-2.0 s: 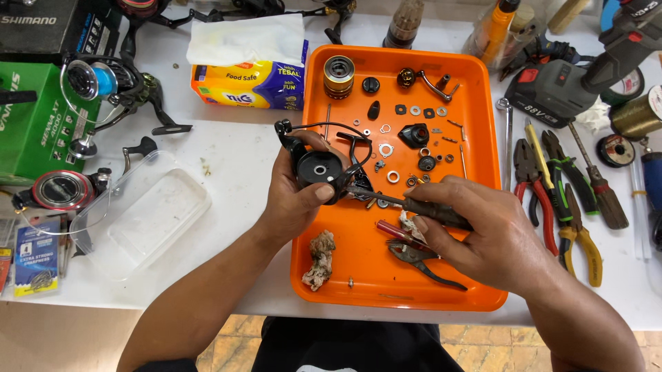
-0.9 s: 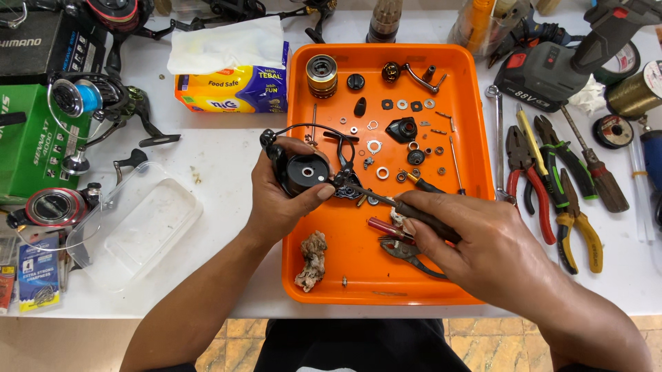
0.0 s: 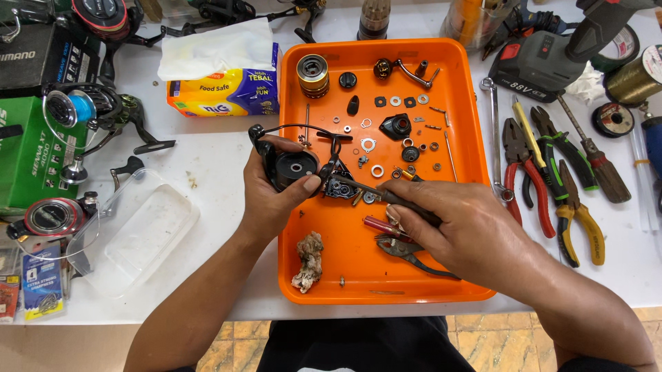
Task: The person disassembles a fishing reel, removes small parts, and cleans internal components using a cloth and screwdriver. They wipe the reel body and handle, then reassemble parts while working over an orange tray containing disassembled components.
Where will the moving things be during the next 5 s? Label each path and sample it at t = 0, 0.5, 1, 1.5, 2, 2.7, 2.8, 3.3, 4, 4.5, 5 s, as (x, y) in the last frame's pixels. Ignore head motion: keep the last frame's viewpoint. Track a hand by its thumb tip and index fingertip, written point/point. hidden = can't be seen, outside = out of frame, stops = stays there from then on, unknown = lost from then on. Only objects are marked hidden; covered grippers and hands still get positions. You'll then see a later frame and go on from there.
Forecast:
dark-handled screwdriver: (389, 197) (392, 199) (393, 199) (393, 199) (384, 198) (386, 182) (380, 186) (378, 181) (379, 182) (380, 189) (384, 187)
left hand: (315, 178)/(297, 152) (313, 178)/(302, 152) (319, 179)/(303, 154) (320, 180)/(304, 156) (319, 179)/(305, 155) (291, 158)/(292, 142) (292, 161)/(293, 145) (304, 168)/(298, 148) (307, 168)/(298, 148) (315, 175)/(300, 151) (312, 174)/(296, 150)
right hand: (395, 215)/(387, 181) (398, 214)/(389, 183) (397, 215)/(389, 183) (394, 215)/(387, 183) (397, 210)/(386, 187) (388, 189)/(382, 168) (387, 194)/(381, 171) (387, 187)/(379, 166) (390, 184)/(381, 168) (392, 202)/(377, 181) (402, 181)/(371, 176)

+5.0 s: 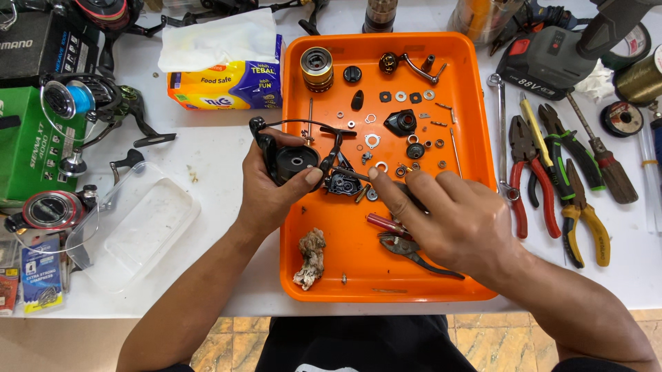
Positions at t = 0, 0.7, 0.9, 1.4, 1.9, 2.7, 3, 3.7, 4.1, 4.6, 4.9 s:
black fishing reel rotor with bail wire: (296, 161) (272, 141) (282, 147) (290, 155) (289, 153) (284, 150) (284, 150) (284, 149) (278, 148) (275, 146) (269, 146)
dark-handled screwdriver: (391, 186) (366, 224) (352, 252) (358, 265) stops
long screwdriver with translucent red handle: (404, 232) (404, 232) (404, 232) (398, 187) (393, 143) (402, 142) (404, 143) (402, 148) (396, 159) (399, 157) (396, 163)
left hand: (316, 171)/(299, 146) (281, 146)/(274, 119) (294, 154)/(285, 126) (296, 155)/(301, 132) (290, 152)/(299, 134) (285, 152)/(290, 133) (287, 153)/(291, 131) (289, 152)/(291, 131) (289, 150)/(282, 129) (295, 148)/(275, 130) (292, 149)/(270, 129)
right hand: (408, 179)/(377, 174) (373, 228)/(369, 219) (361, 264)/(357, 247) (370, 224)/(375, 217) (457, 135)/(468, 125) (462, 135)/(452, 124) (459, 139)/(448, 124) (454, 145)/(443, 135) (439, 162)/(434, 148) (420, 156)/(400, 147) (417, 168)/(398, 149)

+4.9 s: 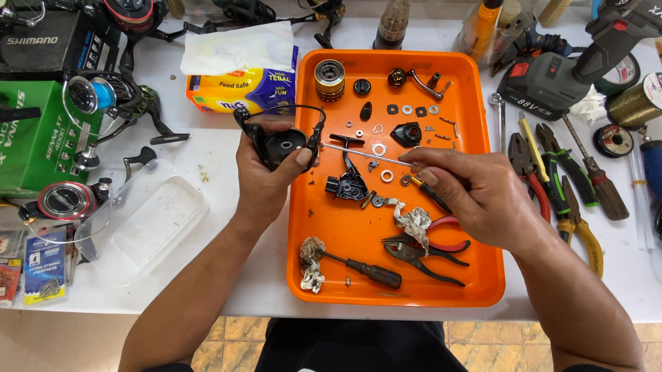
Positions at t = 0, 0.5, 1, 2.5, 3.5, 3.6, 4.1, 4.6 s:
black fishing reel rotor with bail wire: (286, 147) (293, 149) (298, 148) (296, 152) (307, 154) (307, 154) (298, 150) (296, 150)
long screwdriver with translucent red handle: (411, 165) (413, 163) (414, 163) (405, 184) (400, 187) stops
left hand: (308, 151)/(288, 132) (311, 152)/(294, 135) (313, 148)/(301, 136) (315, 162)/(299, 137) (328, 173)/(305, 123) (331, 175)/(305, 124) (324, 165)/(293, 121) (325, 165)/(289, 121)
right hand: (427, 174)/(409, 155) (430, 176)/(411, 154) (424, 174)/(402, 150) (402, 195)/(378, 169) (408, 196)/(384, 174) (403, 203)/(382, 176) (409, 201)/(384, 175) (410, 199)/(385, 173)

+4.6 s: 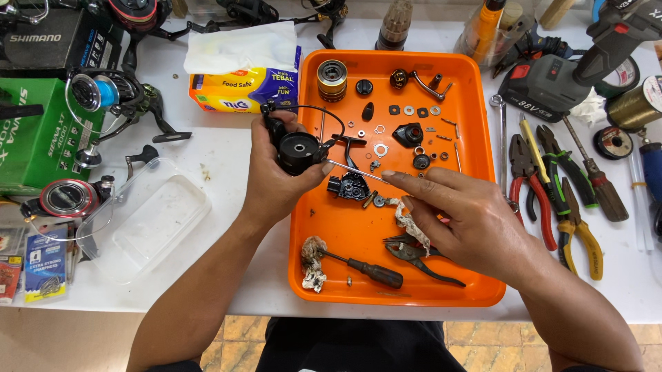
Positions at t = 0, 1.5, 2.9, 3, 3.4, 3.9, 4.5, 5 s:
long screwdriver with translucent red handle: (401, 188) (405, 193) (395, 192) (395, 192) (400, 206) (398, 199) stops
right hand: (412, 199)/(388, 172) (400, 204)/(379, 172) (418, 197)/(374, 170) (413, 189)/(370, 170) (395, 205)/(362, 182) (411, 188)/(368, 173) (405, 204)/(391, 190) (398, 198)/(377, 183)

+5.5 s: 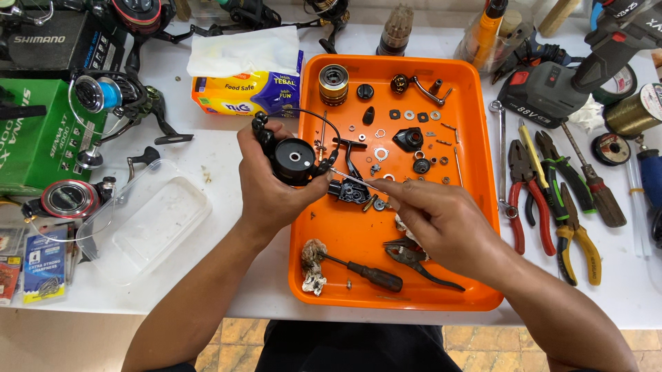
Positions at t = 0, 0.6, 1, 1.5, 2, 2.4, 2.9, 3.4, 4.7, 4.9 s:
right hand: (395, 203)/(373, 181) (405, 204)/(377, 174) (404, 210)/(388, 182) (409, 206)/(392, 182) (409, 205)/(390, 184) (414, 199)/(383, 180) (408, 209)/(386, 185) (405, 208)/(385, 184) (400, 216)/(386, 184) (406, 219)/(392, 193)

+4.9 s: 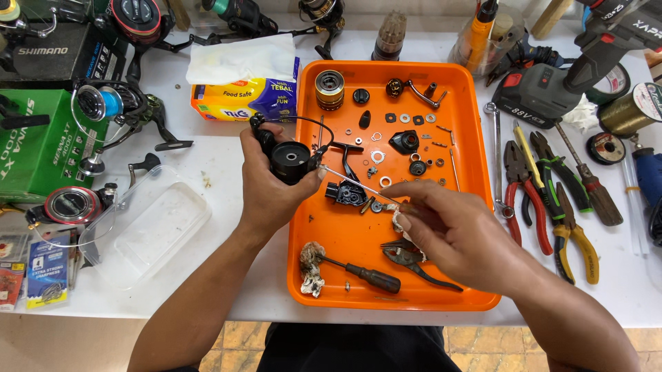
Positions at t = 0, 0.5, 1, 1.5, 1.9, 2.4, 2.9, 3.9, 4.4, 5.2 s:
long screwdriver with translucent red handle: (394, 203) (395, 197) (388, 205) (395, 190) (395, 187) (399, 195) stops
right hand: (400, 219)/(386, 195) (405, 208)/(392, 188) (399, 214)/(381, 190) (404, 205)/(397, 186) (405, 202)/(396, 180) (401, 201)/(387, 184) (404, 196)/(387, 184) (408, 191)/(390, 181) (409, 194)/(390, 182) (417, 195)/(399, 183)

